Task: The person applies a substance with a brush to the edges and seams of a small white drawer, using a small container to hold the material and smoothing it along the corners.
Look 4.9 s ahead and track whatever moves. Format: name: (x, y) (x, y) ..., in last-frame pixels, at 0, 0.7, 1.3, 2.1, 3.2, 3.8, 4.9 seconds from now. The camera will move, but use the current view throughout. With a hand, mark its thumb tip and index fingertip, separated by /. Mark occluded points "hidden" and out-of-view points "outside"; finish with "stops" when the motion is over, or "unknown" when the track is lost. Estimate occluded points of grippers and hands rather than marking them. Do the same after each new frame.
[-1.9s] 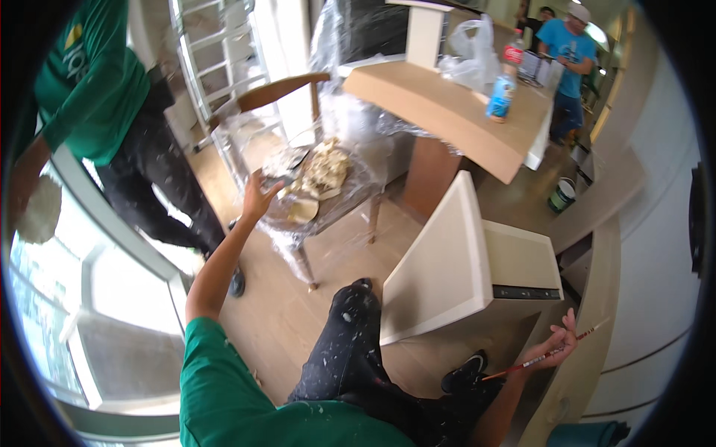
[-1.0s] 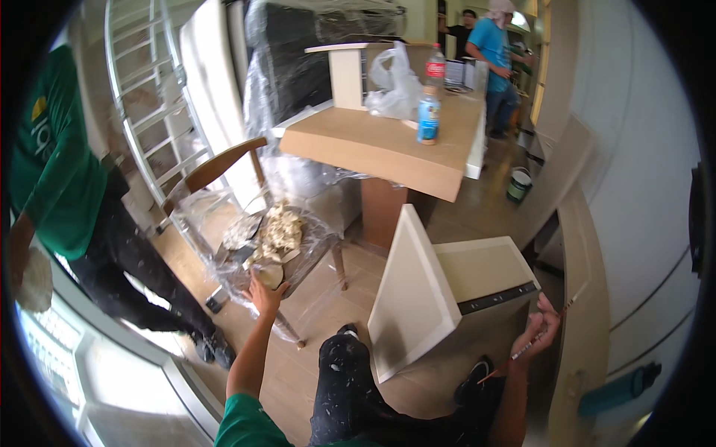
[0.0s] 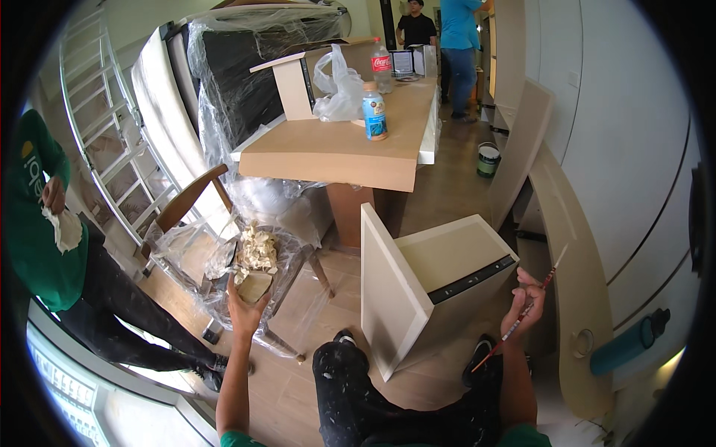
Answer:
small paint container: (253, 287) (194, 287) (185, 293) (437, 279) (468, 270) (471, 293) (474, 358)
thin red-handled paintbrush: (525, 312) (532, 316) (531, 306) (513, 274) (522, 281) (588, 295) (560, 380)
left hand: (267, 297)/(231, 273) (209, 293)/(165, 280) (203, 303)/(148, 275) (436, 313)/(393, 211) (419, 239)/(468, 240) (434, 263)/(486, 264) (457, 322)/(494, 338)
right hand: (520, 291)/(521, 290) (536, 287)/(532, 281) (531, 277)/(527, 272) (485, 289)/(488, 245) (493, 297)/(511, 253) (581, 266)/(562, 240) (521, 374)/(521, 365)

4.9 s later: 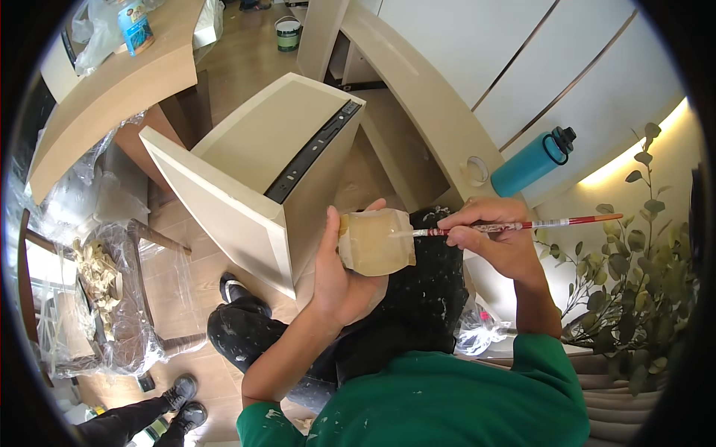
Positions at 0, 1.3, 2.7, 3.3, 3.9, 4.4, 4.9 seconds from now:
thin red-handled paintbrush: (509, 226) (486, 222) (495, 219) (504, 213) (496, 223) (488, 234) (494, 236)
right hand: (453, 235)/(445, 225) (411, 232)/(407, 226) (409, 235)/(407, 232) (418, 237)/(420, 235) (412, 238)/(409, 234) (405, 245)/(396, 236) (416, 246)/(406, 236)

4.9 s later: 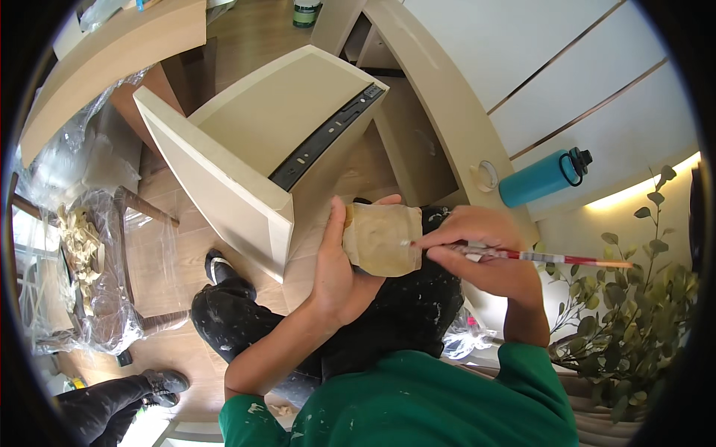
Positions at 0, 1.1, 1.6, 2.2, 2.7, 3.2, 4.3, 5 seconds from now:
thin red-handled paintbrush: (515, 255) (503, 264) (515, 260) (521, 249) (511, 264) (508, 263) (537, 249) (525, 253)
left hand: (332, 197)/(396, 198) (332, 197)/(396, 197) (334, 196)/(398, 198) (336, 201)/(398, 207) (336, 197)/(400, 203) (338, 197)/(401, 204) (340, 200)/(402, 211) (337, 198)/(396, 203)
right hand: (431, 253)/(423, 242) (426, 243)/(419, 235) (431, 251)/(423, 242) (435, 264)/(429, 258) (434, 255)/(428, 244) (427, 258)/(418, 247) (451, 265)/(440, 254) (439, 262)/(431, 252)

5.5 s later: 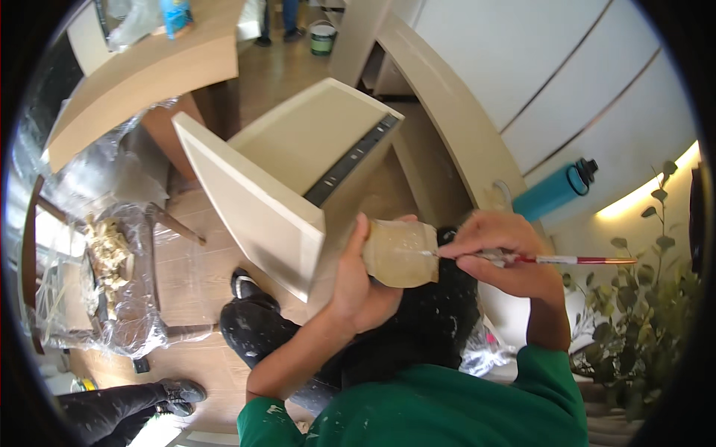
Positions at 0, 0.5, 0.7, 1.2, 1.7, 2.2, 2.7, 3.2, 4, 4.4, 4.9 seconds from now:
thin red-handled paintbrush: (524, 258) (524, 255) (529, 260) (537, 268) (527, 275) (507, 293) (501, 274) (523, 268) (521, 279) (519, 266) (516, 280)
right hand: (462, 264)/(451, 251) (451, 267)/(445, 262) (452, 264)/(446, 255) (464, 281)/(459, 274) (453, 275)/(447, 264) (445, 258)/(443, 244) (437, 264)/(432, 254) (453, 258)/(448, 253) (451, 269)/(446, 260) (449, 259)/(444, 246) (444, 278)/(435, 266)

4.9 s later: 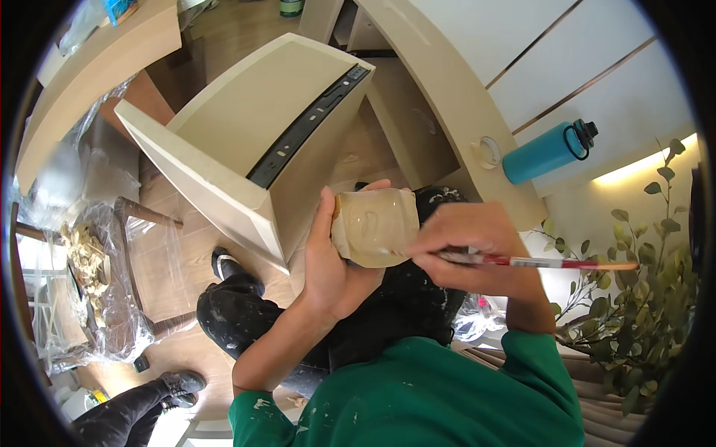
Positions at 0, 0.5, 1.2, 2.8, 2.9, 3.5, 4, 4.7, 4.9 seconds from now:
small paint container: (375, 227) (372, 226) (374, 225) (381, 239) (381, 238) (382, 239) (380, 246) (268, 299) (104, 221)
thin red-handled paintbrush: (515, 261) (520, 250) (519, 244) (533, 208) (534, 209) (534, 216) (556, 242) (540, 140) (492, 81)
left hand: (326, 186)/(390, 183) (325, 187)/(386, 184) (325, 187)/(388, 187) (333, 189)/(400, 196) (333, 189)/(401, 196) (334, 192)/(400, 195) (329, 193)/(402, 201) (159, 242)/(277, 206) (53, 232)/(84, 163)
right hand: (428, 258)/(416, 245) (444, 231)/(439, 217) (443, 248)/(429, 233) (501, 217)/(493, 207) (505, 216)/(498, 206) (460, 233)/(452, 225) (507, 256)/(507, 244) (555, 129)/(513, 119) (487, 55)/(455, 39)

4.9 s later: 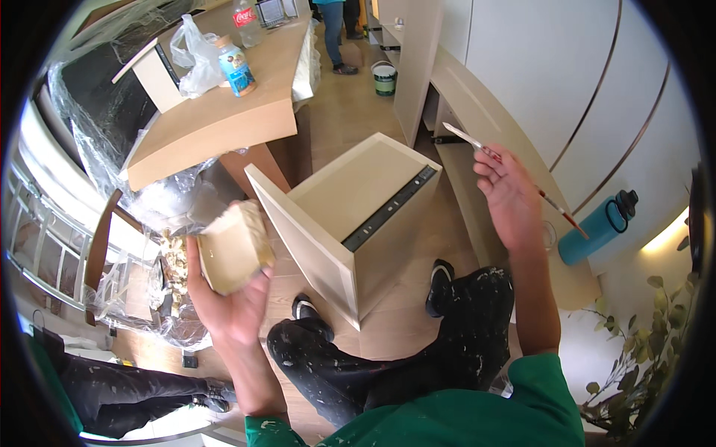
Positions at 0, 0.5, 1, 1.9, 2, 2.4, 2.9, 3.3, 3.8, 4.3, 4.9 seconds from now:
small paint container: (235, 247) (209, 231) (223, 210) (276, 193) (276, 193) (264, 215) (271, 248) (259, 254) (252, 226) stops
thin red-handled paintbrush: (518, 177) (457, 177) (449, 175) (449, 175) (452, 176) (450, 173) (453, 164) (438, 153) (409, 127) (396, 129) (396, 131)
white drawer with black rail: (343, 220) (344, 213) (338, 217) (346, 227) (346, 223) (348, 236) (365, 252) (347, 255) (334, 245) stops
left hand: (191, 239)/(227, 208) (191, 224)/(214, 207) (203, 217)/(213, 197) (247, 193)/(266, 183) (251, 189)/(268, 180) (239, 213)/(256, 203) (238, 249)/(262, 235) (229, 254)/(253, 243) (227, 224)/(244, 213) (224, 222)/(242, 210) (221, 224)/(238, 212)
right hand: (512, 154)/(488, 145) (437, 144)/(429, 135) (437, 146)/(432, 135) (437, 148)/(431, 138) (438, 148)/(432, 138) (434, 145)/(425, 134) (435, 139)/(422, 132) (408, 136)/(396, 134) (372, 129)/(364, 130) (368, 145)/(363, 145) (362, 154)/(356, 154)

